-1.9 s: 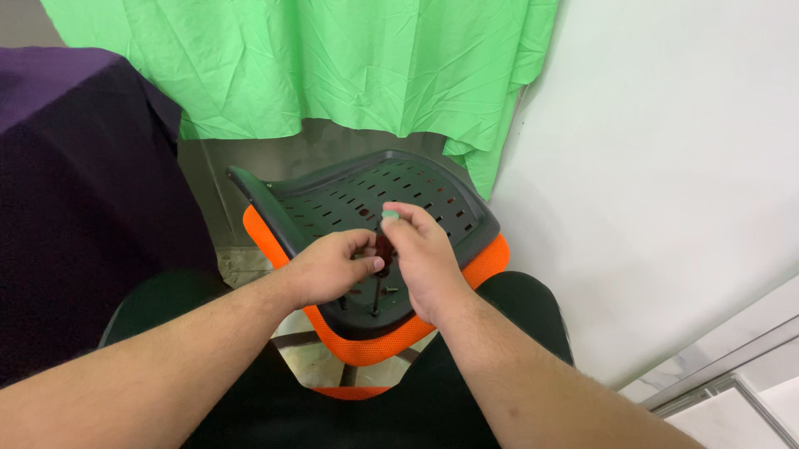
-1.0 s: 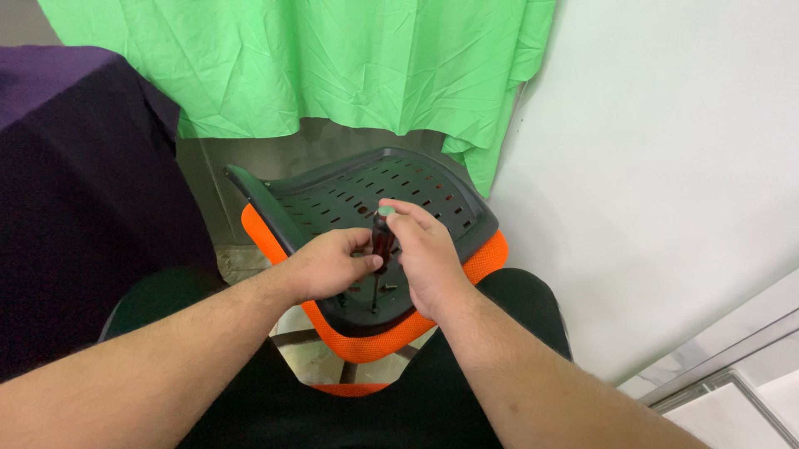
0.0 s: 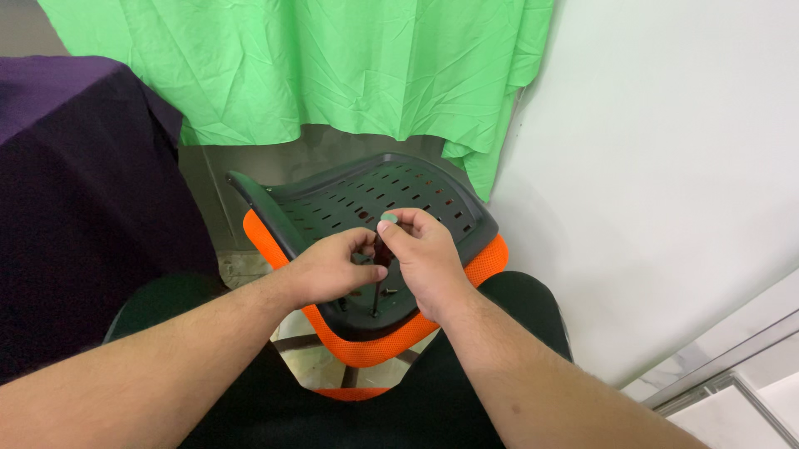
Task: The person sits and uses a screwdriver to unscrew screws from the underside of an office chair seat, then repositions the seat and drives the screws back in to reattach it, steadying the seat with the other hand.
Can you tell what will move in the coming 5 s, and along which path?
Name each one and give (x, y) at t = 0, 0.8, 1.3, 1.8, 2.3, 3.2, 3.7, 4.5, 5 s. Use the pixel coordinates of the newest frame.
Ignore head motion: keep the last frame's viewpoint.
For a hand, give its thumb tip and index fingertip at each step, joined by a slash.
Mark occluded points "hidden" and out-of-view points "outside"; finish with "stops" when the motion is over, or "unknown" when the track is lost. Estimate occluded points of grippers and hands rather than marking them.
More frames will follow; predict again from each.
red and black screwdriver: (382, 257) (377, 260) (377, 255) (351, 231) (340, 232) (375, 228) (288, 187) (265, 213) (313, 216)
orange swivel chair seat: (376, 271) (376, 271) (376, 271) (376, 271) (376, 271) (355, 259) (373, 258) (370, 255) (383, 255)
left hand: (381, 273)/(377, 259) (381, 278)/(373, 274) (382, 277)/(366, 272) (362, 248)/(353, 239) (355, 245)/(353, 239) (390, 234)/(387, 233) (299, 180)/(301, 190) (276, 209)/(267, 215) (325, 214)/(318, 221)
right hand: (383, 223)/(383, 217) (375, 228)/(368, 213) (380, 224)/(369, 210) (395, 283)/(389, 277) (401, 299)/(392, 298) (414, 281)/(401, 282) (373, 238)/(365, 238) (333, 252)/(325, 255) (382, 238)/(378, 246)

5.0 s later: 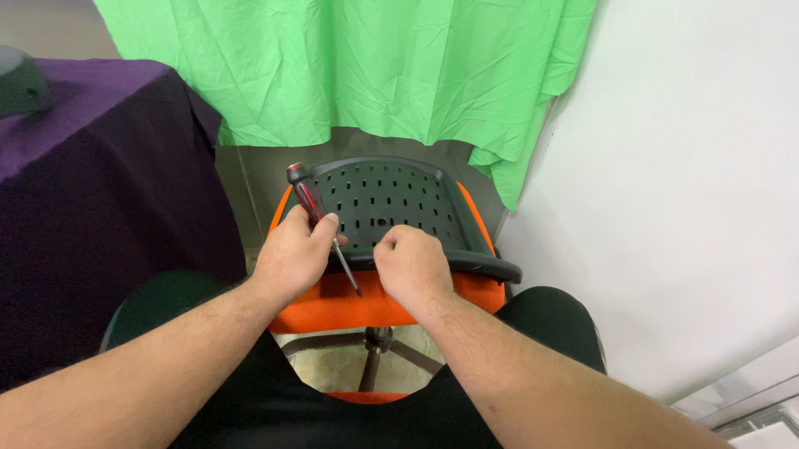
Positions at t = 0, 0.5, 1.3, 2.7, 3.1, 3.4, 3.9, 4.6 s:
red and black screwdriver: (320, 217) (330, 235) (361, 227) (363, 272) (358, 275) (357, 277) (357, 278) (361, 263)
orange swivel chair seat: (386, 259) (368, 263) (365, 265) stops
left hand: (331, 216)/(325, 223) (337, 227)/(351, 242) (377, 239)/(376, 236) (372, 272)/(377, 279) (367, 279)/(372, 289) (367, 281)/(373, 287) (365, 281)/(370, 286) (368, 269)/(369, 267)
right hand: (385, 242)/(382, 249) (402, 246)/(396, 247) (416, 245)/(412, 241) (400, 307)/(393, 306) (391, 309)/(386, 312) (393, 310)/(385, 313) (391, 311)/(387, 313) (393, 307)/(394, 304)

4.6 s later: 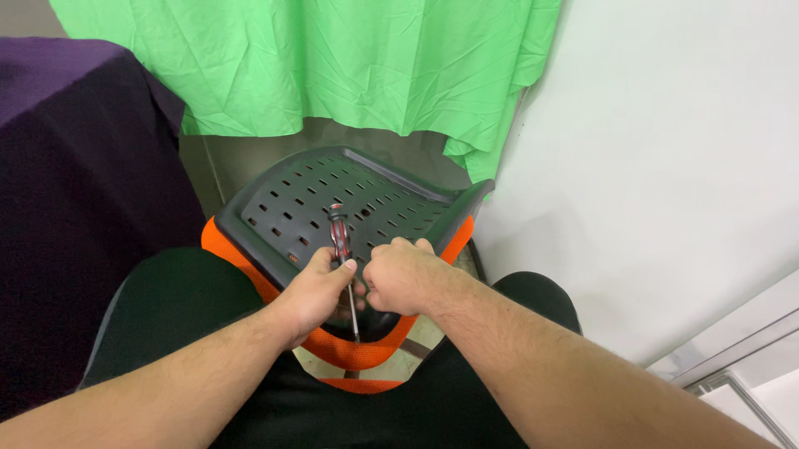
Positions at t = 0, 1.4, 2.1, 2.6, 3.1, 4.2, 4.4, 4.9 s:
red and black screwdriver: (345, 256) (399, 237) (396, 238) (393, 223) (393, 206) (369, 219) (371, 223) (369, 226)
left hand: (353, 262)/(353, 259) (372, 306)/(361, 304) (375, 298)/(363, 298) (373, 300)/(366, 295) (371, 300)/(366, 298) (372, 296)/(374, 292) (380, 257)/(377, 242) (365, 240)/(379, 232)
right hand: (379, 299)/(380, 296) (392, 233)/(405, 233) (389, 236)/(403, 237) (388, 215)/(399, 214) (387, 206)/(408, 149) (363, 204)/(366, 161) (355, 206)/(355, 152) (370, 175)/(354, 174)

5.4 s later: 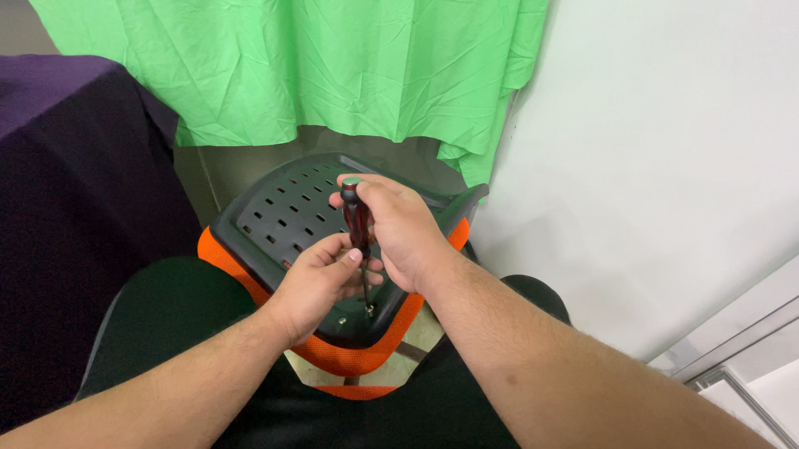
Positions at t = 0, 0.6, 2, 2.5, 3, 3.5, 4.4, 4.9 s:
right hand: (364, 190)/(345, 187) (357, 188)/(346, 178) (353, 185)/(345, 187) (349, 185)/(351, 184) (356, 190)/(353, 191) (360, 188)/(344, 186) (360, 182)/(351, 192) (363, 189)/(341, 195)

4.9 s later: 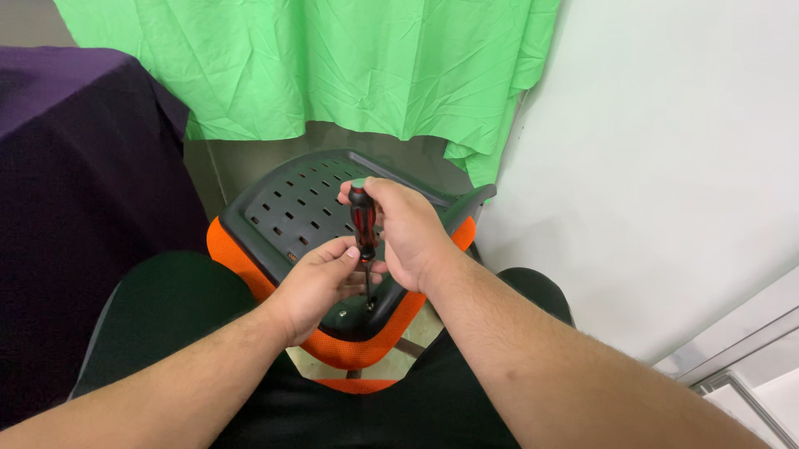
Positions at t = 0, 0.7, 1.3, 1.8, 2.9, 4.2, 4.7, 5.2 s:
red and black screwdriver: (365, 233) (364, 234) (367, 236) (362, 234) (370, 236) (366, 243) (366, 229) (372, 258)
left hand: (357, 246)/(380, 246) (363, 251)/(376, 246) (360, 254)/(377, 251) (365, 254)/(375, 245) (363, 255)/(376, 251) (358, 254)/(378, 255) (333, 316)/(348, 300) (324, 322)/(346, 305)
right hand: (371, 186)/(349, 192) (352, 184)/(356, 183) (369, 187)/(359, 182) (354, 183)/(358, 185) (371, 195)/(350, 185) (349, 217)/(365, 200) (364, 200)/(376, 183) (374, 233)/(382, 218)

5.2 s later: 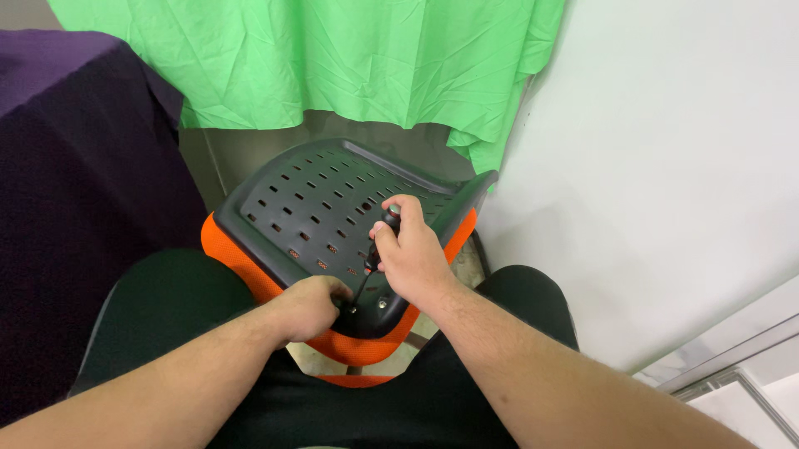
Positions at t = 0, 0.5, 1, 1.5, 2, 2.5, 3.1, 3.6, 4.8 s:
red and black screwdriver: (376, 251) (368, 252) (348, 260) (349, 262) (358, 254) (356, 255) (356, 252) (356, 253) (363, 253)
left hand: (327, 314)/(350, 297) (330, 323)/(353, 298) (337, 330)/(355, 308) (348, 319)/(357, 299) (350, 262)/(363, 249) (359, 271)/(363, 255) (356, 262)/(367, 249) (353, 259)/(365, 247) (355, 265)/(360, 253)
right hand: (378, 226)/(386, 209) (366, 228)/(373, 209) (345, 245)/(325, 212) (337, 233)/(319, 206) (363, 214)/(343, 197) (348, 217)/(336, 207) (363, 210)/(354, 204) (363, 211)/(354, 204) (361, 215)/(350, 209)

